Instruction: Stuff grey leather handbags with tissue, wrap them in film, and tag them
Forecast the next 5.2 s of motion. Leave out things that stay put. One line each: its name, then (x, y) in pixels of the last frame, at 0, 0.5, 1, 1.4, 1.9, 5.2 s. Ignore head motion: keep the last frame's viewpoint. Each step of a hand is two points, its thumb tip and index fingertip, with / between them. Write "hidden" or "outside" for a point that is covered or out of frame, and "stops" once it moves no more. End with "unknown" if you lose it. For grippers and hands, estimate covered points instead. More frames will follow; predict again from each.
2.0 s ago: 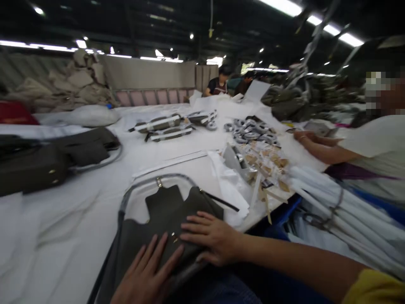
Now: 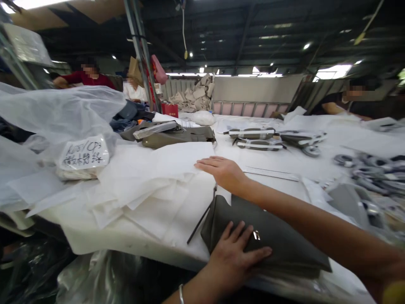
grey leather handbag: (259, 236) (242, 236) (244, 231) (247, 233) (256, 232) hidden
white tissue sheet: (180, 160) (222, 193) (264, 225) (265, 231) (276, 225) hidden
left hand: (260, 269)/(270, 249) (254, 266)/(267, 250) (254, 268)/(262, 254) (253, 264)/(265, 249) (278, 255)/(280, 239) unknown

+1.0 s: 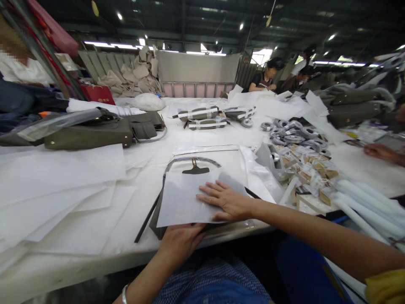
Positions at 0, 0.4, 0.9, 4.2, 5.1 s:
grey leather handbag: (193, 207) (194, 208) (197, 205) hidden (198, 190)
white tissue sheet: (193, 198) (194, 204) (198, 196) hidden (202, 184)
left hand: (202, 234)/(208, 220) (201, 231)/(208, 216) (211, 218)/(214, 203) unknown
right hand: (210, 222)/(197, 197) (210, 223)/(193, 205) (211, 221)/(195, 203) unknown

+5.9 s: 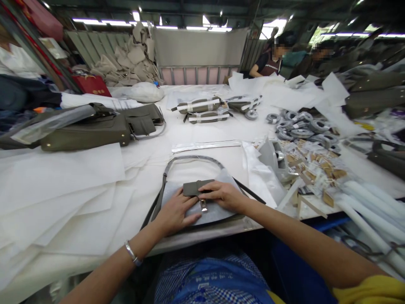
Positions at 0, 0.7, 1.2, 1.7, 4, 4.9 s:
white tissue sheet: (199, 205) (196, 206) (191, 210) (188, 209) (194, 208) (193, 207)
left hand: (199, 215)/(205, 197) (193, 226)/(208, 221) (196, 228)/(209, 218) (198, 229)/(207, 217) (199, 228)/(211, 217) (197, 224)/(212, 212)
right hand: (209, 196)/(198, 198) (209, 205)/(198, 201) (206, 206)/(198, 203) (202, 206)/(201, 204) outside (225, 229)/(218, 221)

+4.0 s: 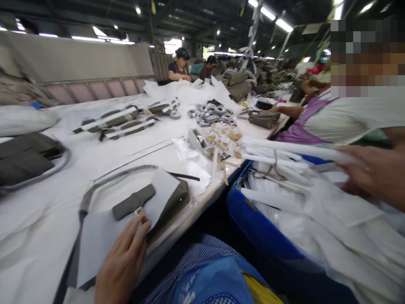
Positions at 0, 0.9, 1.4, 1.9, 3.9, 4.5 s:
grey leather handbag: (134, 220) (131, 222) (132, 215) (137, 215) (133, 216) (127, 229)
white tissue sheet: (127, 226) (123, 226) (128, 218) (134, 220) (133, 222) (104, 239)
white rectangular foam pad: hidden hidden hidden hidden (314, 163) (136, 206)
white foam tube: (301, 151) (273, 165) hidden hidden hidden hidden
left hand: (142, 243)/(150, 222) (138, 240)/(149, 217) (122, 249)/(146, 223) (130, 241)/(145, 220) (146, 236)/(156, 217) (139, 237)/(153, 214)
right hand: (320, 174)/(307, 154) (166, 223)/(157, 221) (174, 208)/(159, 208) (173, 208)/(160, 208) (319, 170)/(318, 160) (136, 210)/(121, 198)

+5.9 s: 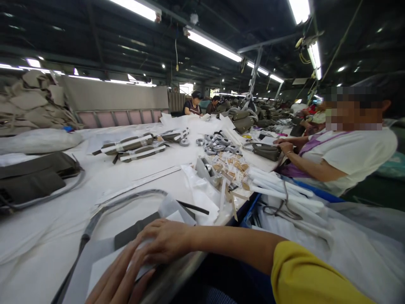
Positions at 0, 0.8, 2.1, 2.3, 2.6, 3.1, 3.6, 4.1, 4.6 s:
grey leather handbag: (136, 249) (135, 260) (125, 256) (125, 257) (125, 256) stops
white tissue sheet: (120, 252) (120, 258) (94, 259) (92, 262) (92, 261) (90, 260) (90, 261) (91, 258) (88, 258)
white rectangular foam pad: (133, 256) (144, 248) (116, 247) (116, 246) (117, 247) (116, 246) (117, 246) (118, 246) (118, 242)
clear plastic film strip: hidden hidden hidden hidden hidden (200, 197) (209, 201) (193, 224) (187, 263)
left hand: (150, 267)/(151, 239) (154, 266)/(158, 239) (127, 263)/(126, 238) stops
right hand: (143, 263)/(137, 256) (191, 251)/(195, 256) (208, 190)/(206, 190) (208, 189)/(202, 187) unknown

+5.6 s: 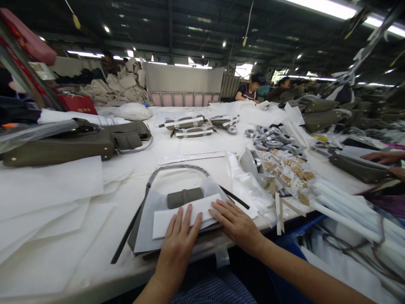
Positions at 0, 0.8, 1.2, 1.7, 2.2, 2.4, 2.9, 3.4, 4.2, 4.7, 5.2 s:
grey leather handbag: (184, 215) (183, 214) (184, 212) (183, 212) (183, 213) (182, 214) (180, 209) stops
white tissue sheet: (158, 207) (156, 206) (157, 205) (157, 205) (156, 205) (155, 205) (154, 199) (156, 198) (155, 197) (157, 195) (153, 196)
white rectangular foam pad: (187, 215) (189, 215) (189, 215) (188, 214) (186, 213) (185, 212) (182, 207) (185, 206) (183, 204) stops
clear plastic film strip: (221, 252) (220, 245) (220, 241) (202, 176) (212, 194) (208, 193) (208, 190) (210, 195) (207, 197) (211, 197) (211, 200)
left hand: (191, 231)/(202, 214) (201, 232)/(205, 214) (203, 232)/(205, 214) (201, 231)/(204, 214) (193, 226)/(203, 210) (190, 228)/(201, 209) (186, 225)/(200, 205) (195, 222)/(209, 204) (201, 219)/(208, 201) (199, 216)/(211, 203) (199, 216)/(210, 203)
right hand: (221, 224)/(209, 212) (199, 186)/(196, 181) (199, 175)/(196, 175) (198, 170)/(195, 171) (220, 197)/(211, 198) (221, 206)/(212, 206) (216, 202)/(207, 198) (219, 212)/(209, 206) (217, 217)/(209, 204) (220, 211)/(211, 205) (193, 188)/(194, 185)

